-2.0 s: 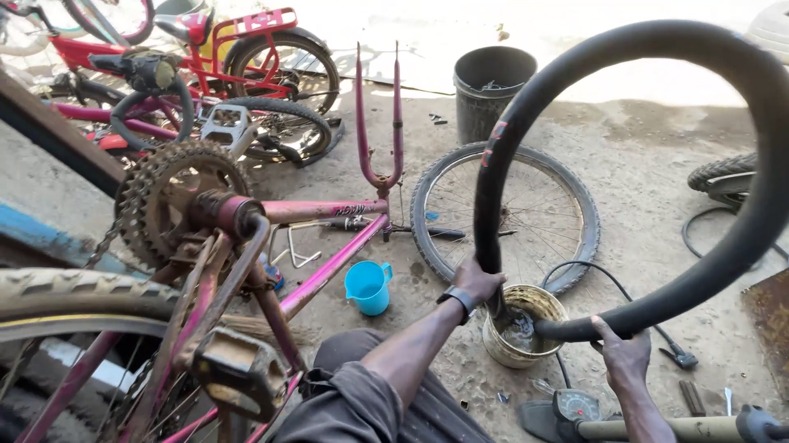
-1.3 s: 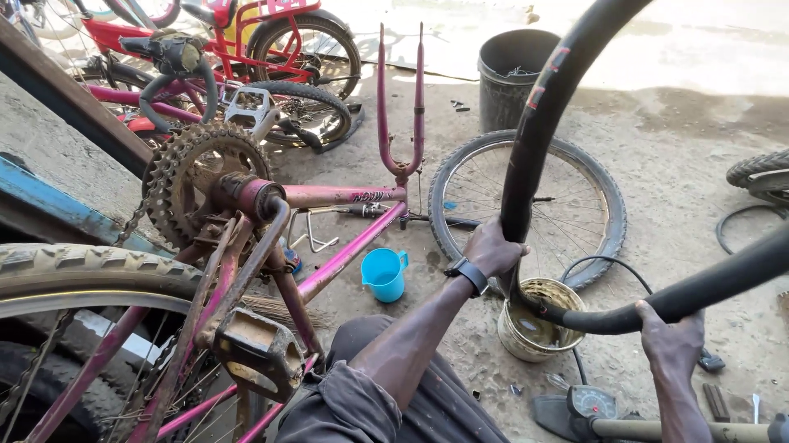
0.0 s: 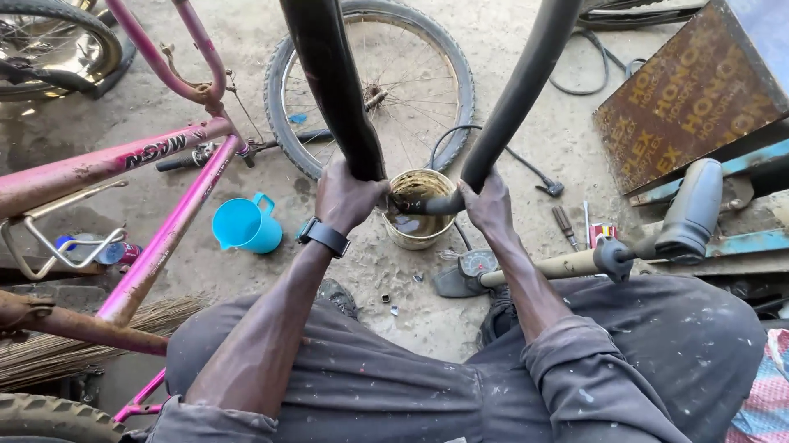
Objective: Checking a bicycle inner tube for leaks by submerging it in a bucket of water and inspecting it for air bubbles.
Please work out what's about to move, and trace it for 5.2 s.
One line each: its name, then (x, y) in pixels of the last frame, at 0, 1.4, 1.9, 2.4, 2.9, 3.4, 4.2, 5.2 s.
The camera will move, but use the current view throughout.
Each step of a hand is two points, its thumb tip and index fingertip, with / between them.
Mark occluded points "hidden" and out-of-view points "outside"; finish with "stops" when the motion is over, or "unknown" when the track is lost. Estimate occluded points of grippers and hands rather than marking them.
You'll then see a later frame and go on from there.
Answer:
black bicycle inner tube: (335, 86) (342, 87) (347, 87) (346, 89) (344, 90) (353, 93) (360, 99) (364, 90)
left hand: (387, 188)/(372, 176) (378, 176)/(367, 160) (374, 176)/(362, 159) (376, 173)/(358, 154) (373, 157)/(351, 135) (380, 162)/(351, 140) (379, 180)/(356, 156) (372, 192)/(354, 171)
right hand: (458, 183)/(473, 167) (442, 193)/(454, 184) (435, 200)/(453, 188) (437, 207)/(454, 192) (435, 210)/(450, 197) (437, 211)/(452, 199) (434, 209)/(457, 196) (440, 210)/(454, 205)

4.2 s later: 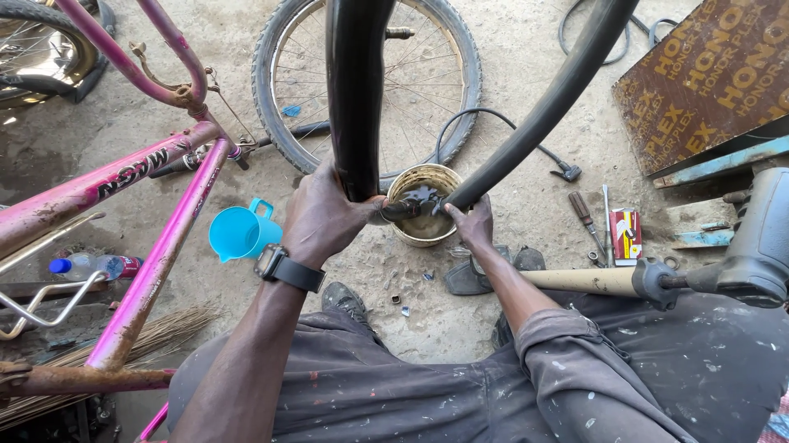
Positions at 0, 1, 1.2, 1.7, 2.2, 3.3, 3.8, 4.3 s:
black bicycle inner tube: (356, 98) (360, 90) (371, 90) (344, 87) (293, 84) (286, 61) outside outside
left hand: (383, 202)/(355, 174) (376, 217)/(354, 191) (385, 213)/(364, 189) (379, 203)/(356, 178) (342, 179)/(303, 141) (358, 195)/(330, 167) (354, 200)/(328, 172) (338, 197)/(311, 162)
right hand: (444, 210)/(468, 193) (452, 213)/(466, 205) (446, 214)/(462, 204) (447, 206)/(466, 193) (445, 214)/(464, 202) (452, 209)/(467, 195) (439, 215)/(452, 202) (444, 215)/(461, 204)

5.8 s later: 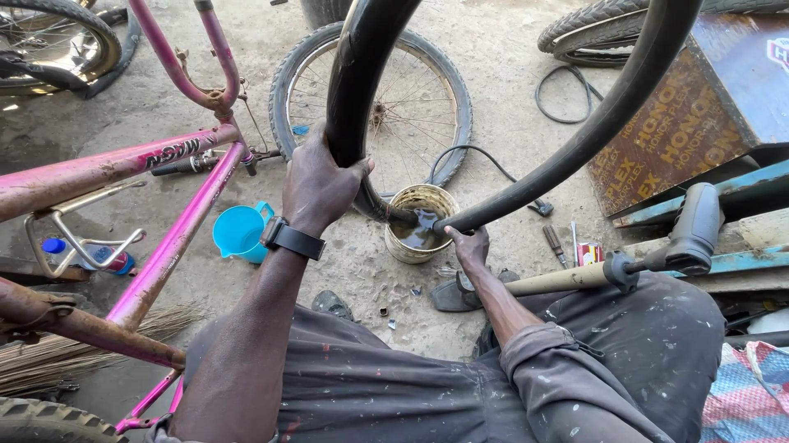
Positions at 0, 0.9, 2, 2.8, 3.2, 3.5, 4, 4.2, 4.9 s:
black bicycle inner tube: (353, 80) (348, 56) (284, 48) (293, 0) outside outside outside outside outside
left hand: (370, 161)/(348, 137) (355, 139)/(323, 97) (303, 136)/(271, 100) (298, 130)/(261, 110) (294, 130)/(258, 113) stops
right hand: (446, 230)/(463, 224) (478, 218)/(495, 215) (536, 193)/(567, 190) (537, 192)/(569, 194) (540, 191)/(570, 190) (539, 186)/(567, 183) (538, 189)/(566, 189) stops

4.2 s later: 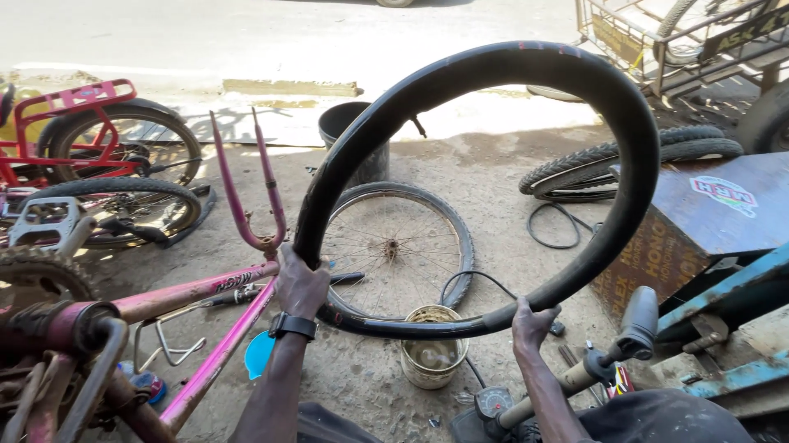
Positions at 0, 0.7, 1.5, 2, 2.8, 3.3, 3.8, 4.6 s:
black bicycle inner tube: (330, 178) (333, 179) (335, 184) (309, 168) (299, 208) (279, 193) (242, 207) (290, 205)
left hand: (323, 258)/(298, 249) (326, 256)/(301, 250) (326, 258)/(300, 248) (300, 255)/(277, 242) (325, 256)/(285, 244) (306, 266)/(280, 260) (259, 247)/(246, 260) (304, 239)/(278, 236)
right hand: (522, 299)/(547, 298) (522, 300)/(548, 301) (524, 305)/(549, 306) (520, 289)/(556, 293) (524, 285)/(550, 280) (550, 269)/(573, 260) (529, 273)/(547, 272) (499, 315)/(519, 315)

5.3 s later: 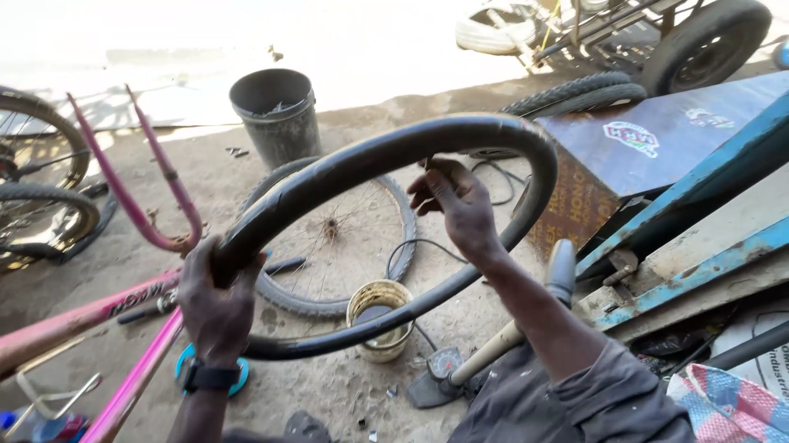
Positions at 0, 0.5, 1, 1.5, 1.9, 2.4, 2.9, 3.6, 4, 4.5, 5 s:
black bicycle inner tube: (345, 166) (450, 156) (434, 164) (428, 169) (429, 172) (408, 176) (393, 180) (390, 194) (386, 196) (392, 194) (391, 190)
left hand: (268, 256)/(222, 238) (433, 188)/(411, 146) (428, 187)/(405, 152) (420, 195)/(395, 160) (416, 199)/(392, 163) (400, 204)/(377, 167) (388, 204)/(361, 171) (381, 219)/(355, 182) stops
right hand: (433, 171)/(423, 160) (450, 181)/(444, 192) (437, 188)/(444, 188) (429, 194)/(431, 182) (426, 196)/(422, 202) (425, 199)/(413, 203) (418, 204)/(406, 199) (401, 215)/(400, 211) stops

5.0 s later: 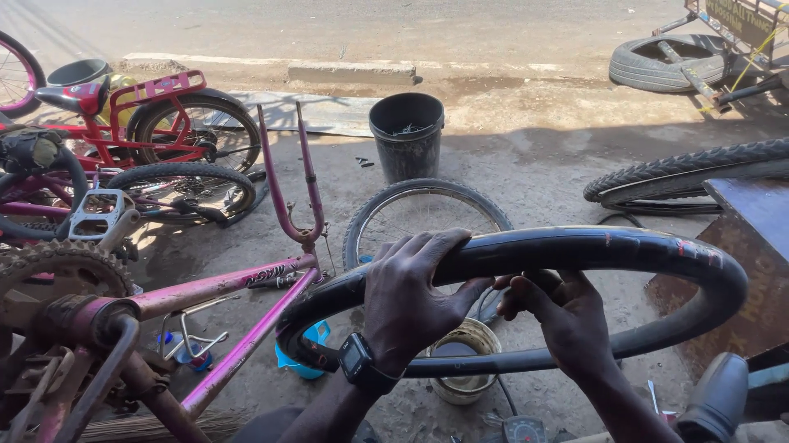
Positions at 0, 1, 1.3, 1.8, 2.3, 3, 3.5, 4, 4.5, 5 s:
black bicycle inner tube: (505, 252) (511, 261) (488, 250) (484, 253) (488, 255) (515, 272) (510, 262) stops
left hand: (488, 280)/(469, 238) (493, 281)/(487, 238) (475, 275)/(463, 238) (468, 284)/(452, 243) (477, 283)/(457, 241) (494, 297)/(476, 265) (490, 291)/(477, 255) (486, 291)/(473, 258) stops
right hand: (515, 281)/(513, 269) (527, 290)/(510, 293) (526, 285)/(520, 273) (515, 288)/(516, 283) (509, 286)/(515, 283) (506, 297)/(505, 287) (506, 297)/(509, 284) (512, 297)/(510, 280) (503, 294)/(495, 286) (505, 298)/(509, 286)

